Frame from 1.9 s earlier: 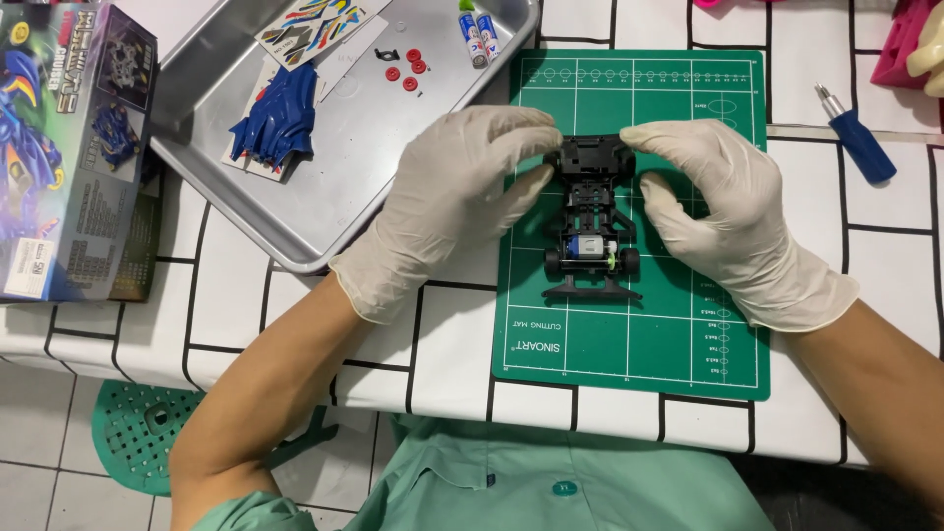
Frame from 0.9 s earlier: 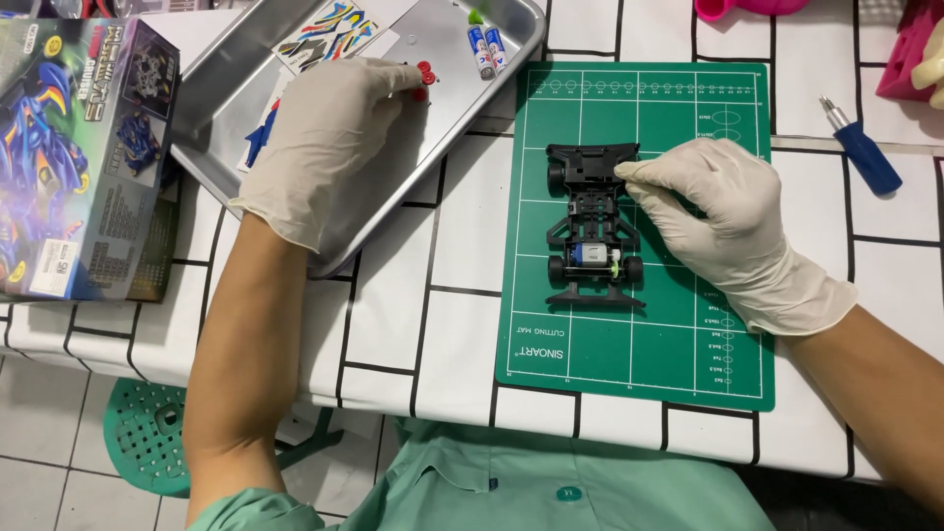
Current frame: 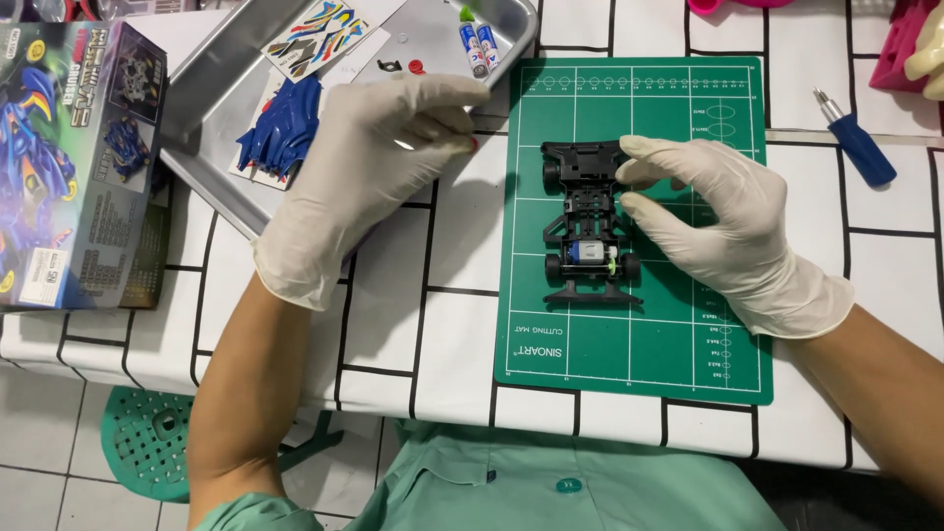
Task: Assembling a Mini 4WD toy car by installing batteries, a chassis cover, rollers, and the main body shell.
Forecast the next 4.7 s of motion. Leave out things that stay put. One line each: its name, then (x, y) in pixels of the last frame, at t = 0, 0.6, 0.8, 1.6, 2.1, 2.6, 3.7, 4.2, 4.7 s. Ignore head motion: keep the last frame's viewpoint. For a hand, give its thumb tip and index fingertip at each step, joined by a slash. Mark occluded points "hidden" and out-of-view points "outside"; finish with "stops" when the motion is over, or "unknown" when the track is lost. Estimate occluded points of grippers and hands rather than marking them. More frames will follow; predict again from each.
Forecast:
red roller: (474, 145) (562, 263) (566, 273) (542, 300) stops
red roller: (411, 95) (411, 95) (411, 95) (411, 95) (411, 95) (411, 95) (405, 112) (562, 210) (609, 263)
left hand: (473, 149)/(482, 98) (556, 260)/(590, 196) (566, 267)/(600, 204) (563, 253)/(573, 216) (560, 258)/(571, 223) (561, 253)/(569, 219) (387, 118)/(409, 99) (558, 219)/(580, 173) (598, 259)/(624, 201)
right hand: (619, 185)/(633, 145) (563, 266)/(587, 213) (562, 268)/(576, 225) (538, 288)/(540, 261) (539, 284)/(530, 261) (527, 303)/(528, 261) (589, 238)/(592, 204) (598, 225)/(610, 200) (613, 263)/(644, 220)

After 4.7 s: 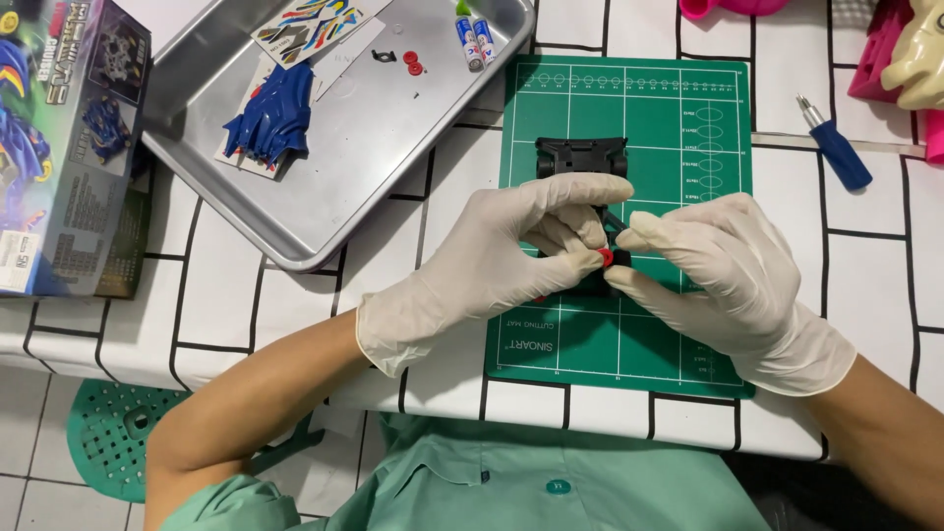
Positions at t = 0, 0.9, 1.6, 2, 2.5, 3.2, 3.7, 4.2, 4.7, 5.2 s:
red roller: (605, 257) (637, 285) (633, 296) stops
red roller: (415, 69) (415, 69) (415, 69) (415, 69) (415, 69) (415, 69) (461, 87) (524, 112) (529, 129) (539, 144)
left hand: (595, 252)/(622, 195) (597, 252)/(622, 200) (592, 301)/(607, 232) (594, 301)/(608, 231) (597, 294)/(610, 223) (402, 72)/(430, 37) (403, 62)/(416, 44) (513, 100)/(523, 59) (517, 122)/(525, 80) (544, 179)/(520, 77)
right hand: (607, 257)/(641, 214) (634, 282)/(622, 245) (632, 302)/(627, 282) (633, 305)/(627, 284) (632, 314)/(636, 271) (651, 245)/(656, 226) (654, 224)/(661, 207) (592, 135)/(615, 120) (526, 116)/(532, 103) (543, 145)/(533, 101)

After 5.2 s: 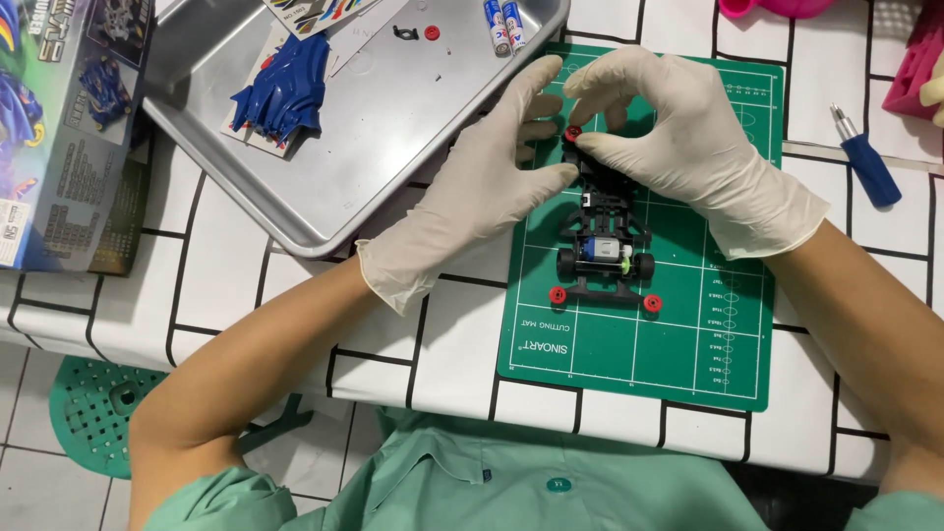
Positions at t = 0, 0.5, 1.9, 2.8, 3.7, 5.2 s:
red roller: (432, 32) (432, 32) hidden (611, 104) (670, 142) (658, 151)
left hand: (573, 172)/(556, 61) (566, 174)/(553, 60) (443, 34)/(433, 19) (611, 98)/(621, 54) (635, 175)/(641, 86) (624, 182)/(629, 102)
right hand: (574, 136)/(571, 88) (572, 134)/(565, 91) (614, 91)/(610, 54) (641, 105)/(670, 91) (673, 146)/(683, 90) (663, 154)/(661, 89)

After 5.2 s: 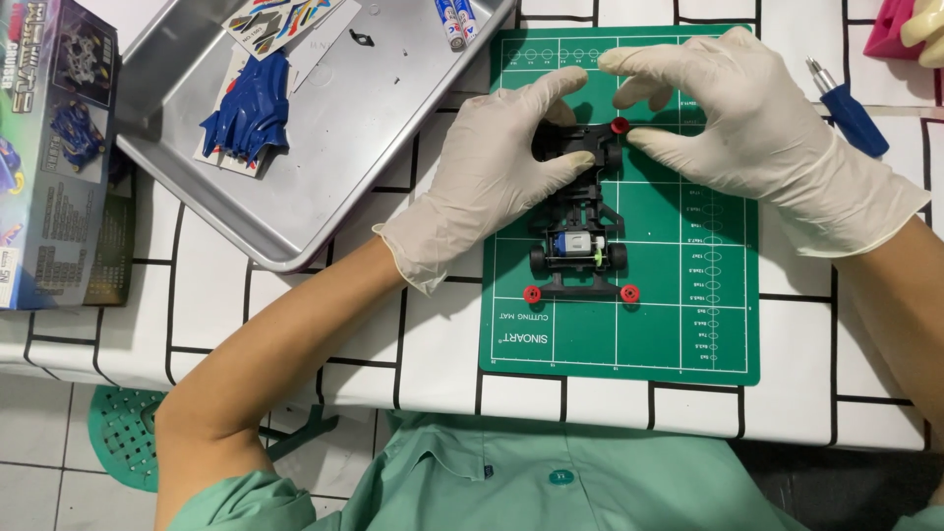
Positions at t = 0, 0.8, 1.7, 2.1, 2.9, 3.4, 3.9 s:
left hand: (590, 163)/(583, 81) (591, 162)/(584, 78) (593, 186)/(593, 82) (596, 200)/(595, 81) (593, 194)/(599, 98) (603, 182)/(580, 70) (376, 22)/(336, 29)
right hand: (625, 130)/(608, 63) (615, 123)/(607, 70) (641, 158)/(624, 127) (632, 169)/(616, 141) (620, 176)/(604, 145) (670, 127)/(663, 122) (661, 130)/(649, 109)

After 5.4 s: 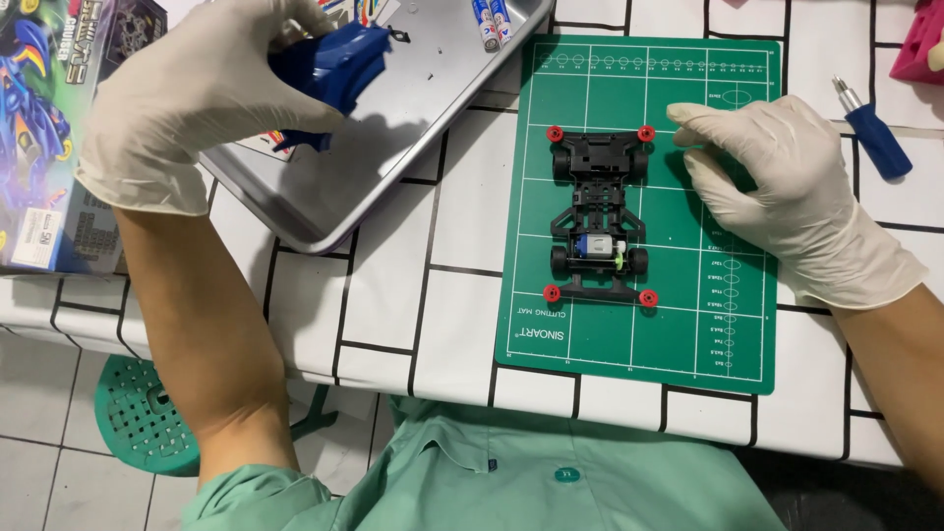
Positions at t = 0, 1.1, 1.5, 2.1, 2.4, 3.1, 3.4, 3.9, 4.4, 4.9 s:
blue car body shell: (327, 74) (626, 155) (628, 170) (634, 181) (646, 197) (608, 204) (602, 207) (599, 196) (601, 179) (605, 195)
left hand: (368, 132)/(333, 68) (614, 175)/(608, 143) (640, 196)/(627, 157) (641, 199)/(624, 164) (642, 198)/(624, 176) (580, 184)/(578, 81) (564, 175)/(584, 90) (588, 164)/(587, 83) (600, 154)/(582, 67) (599, 167)/(593, 86)
right hand: (688, 136)/(684, 125) (612, 256)/(699, 119) (630, 279)/(680, 94) (655, 299)/(687, 92) (688, 307)/(692, 84) (634, 292)/(610, 175) (627, 298)/(605, 181) (614, 291)/(599, 168) (617, 285)/(605, 158) (618, 308)/(604, 181)

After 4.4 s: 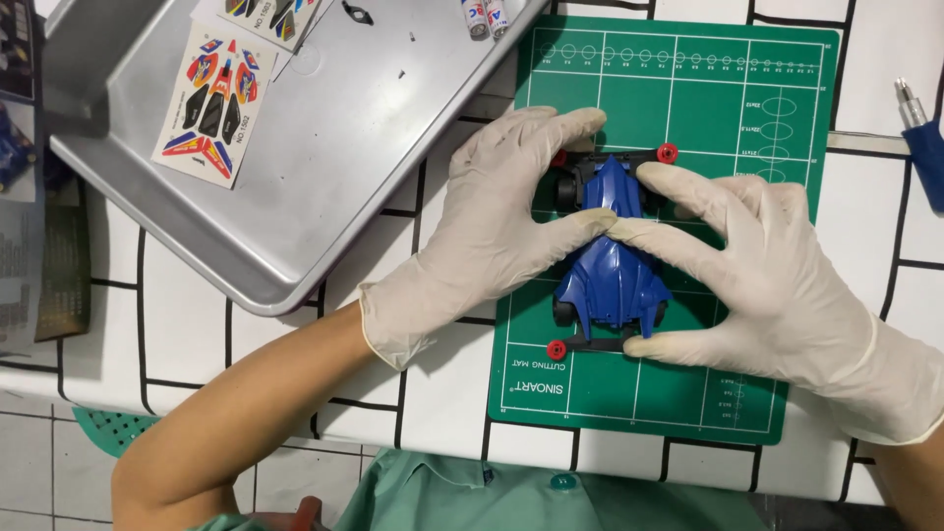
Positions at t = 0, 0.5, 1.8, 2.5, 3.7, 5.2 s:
blue car body shell: (614, 251) (617, 268) (618, 214) stops
left hand: (612, 219)/(598, 120) (613, 238)/(610, 147) (606, 271)/(611, 102) stops
right hand: (623, 356)/(618, 225) (621, 375)/(615, 246) (629, 304)/(622, 193) (605, 285)/(616, 205) (616, 284)/(619, 204) (620, 283)/(619, 206)

